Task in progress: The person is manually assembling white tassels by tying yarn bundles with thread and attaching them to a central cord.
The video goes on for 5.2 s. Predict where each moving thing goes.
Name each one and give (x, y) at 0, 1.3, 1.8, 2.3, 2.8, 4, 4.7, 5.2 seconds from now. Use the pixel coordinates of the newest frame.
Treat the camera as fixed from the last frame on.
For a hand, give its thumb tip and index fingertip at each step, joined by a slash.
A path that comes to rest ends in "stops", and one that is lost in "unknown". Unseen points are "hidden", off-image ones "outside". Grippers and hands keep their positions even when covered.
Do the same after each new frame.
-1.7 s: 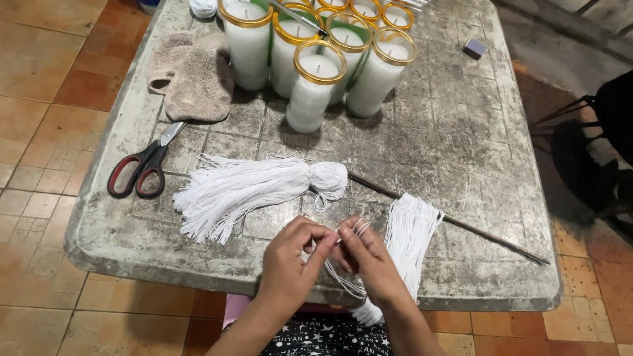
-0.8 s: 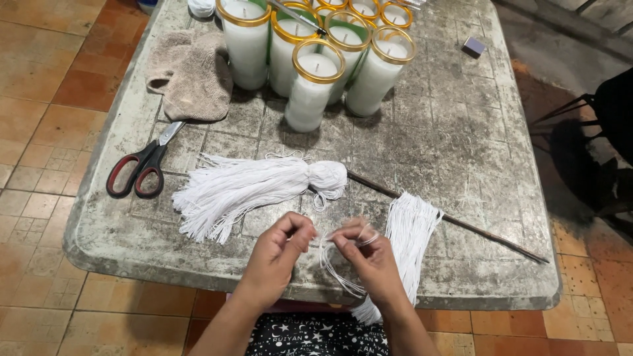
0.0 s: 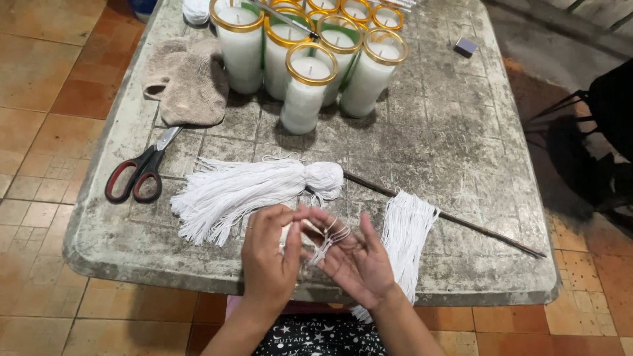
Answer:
white thread strands: (324, 240) (361, 232) (364, 227) (368, 226) (379, 237) (328, 231) (330, 230) (348, 227)
left hand: (300, 226)/(304, 215) (356, 265)/(350, 257) (321, 208)/(316, 219) (310, 180)/(319, 178) (345, 227)/(362, 211) (304, 237)/(308, 236) (309, 247)/(312, 240) (331, 235)/(331, 211)
right hand: (363, 212)/(311, 213) (348, 226)/(334, 214) (357, 188)/(359, 178) (363, 225)/(361, 223) (378, 228)/(387, 223) (311, 241)/(312, 238) (323, 228)/(317, 233) (340, 228)/(332, 233)

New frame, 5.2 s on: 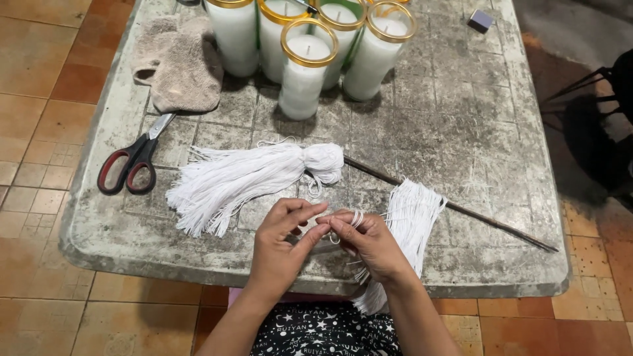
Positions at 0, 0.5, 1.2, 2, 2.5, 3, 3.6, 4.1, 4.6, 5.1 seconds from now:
white thread strands: (341, 223) (343, 226) (342, 230) (382, 202) (341, 213) (411, 214) outside outside hidden outside
left hand: (323, 231)/(322, 207) (327, 230)/(329, 216) (326, 226)/(327, 229) (275, 218)/(276, 217) (309, 230)/(312, 239) (414, 213)/(416, 205) outside unknown
right hand: (333, 224)/(325, 229) (331, 232)/(327, 235) (328, 234)/(325, 241) (431, 195)/(444, 196) (323, 221)/(324, 215) (410, 219)/(414, 216) (626, 170)/(605, 165) outside unknown

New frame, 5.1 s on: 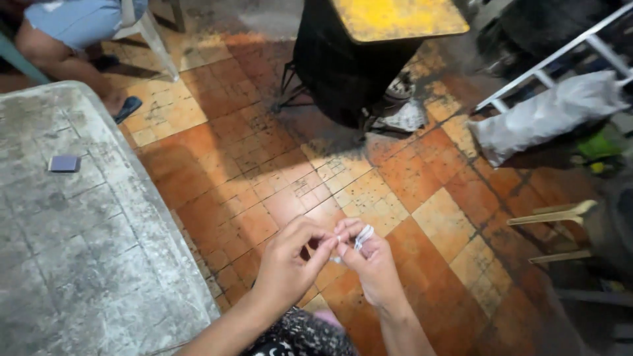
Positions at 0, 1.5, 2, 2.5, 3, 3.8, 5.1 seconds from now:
white thread strands: (353, 242) outside outside outside outside outside outside
left hand: (334, 243)/(332, 246) outside outside outside outside outside outside
right hand: (336, 246)/(340, 247) outside outside outside outside outside outside

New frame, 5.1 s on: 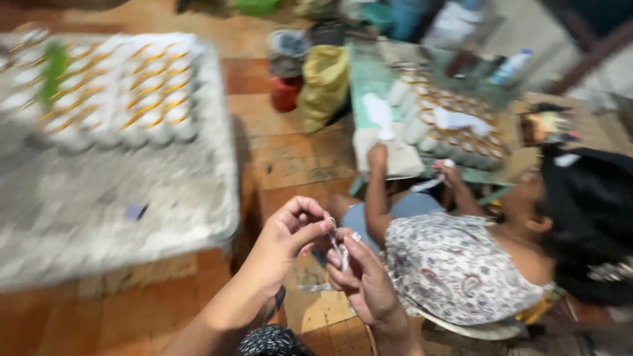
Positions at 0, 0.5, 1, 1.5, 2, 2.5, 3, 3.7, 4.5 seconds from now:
white thread strands: (339, 249) outside outside outside outside outside outside outside outside
left hand: (329, 225)/(320, 219) outside/(132, 353) outside outside outside outside outside outside outside
right hand: (349, 238)/(331, 239) outside outside outside outside outside outside outside outside

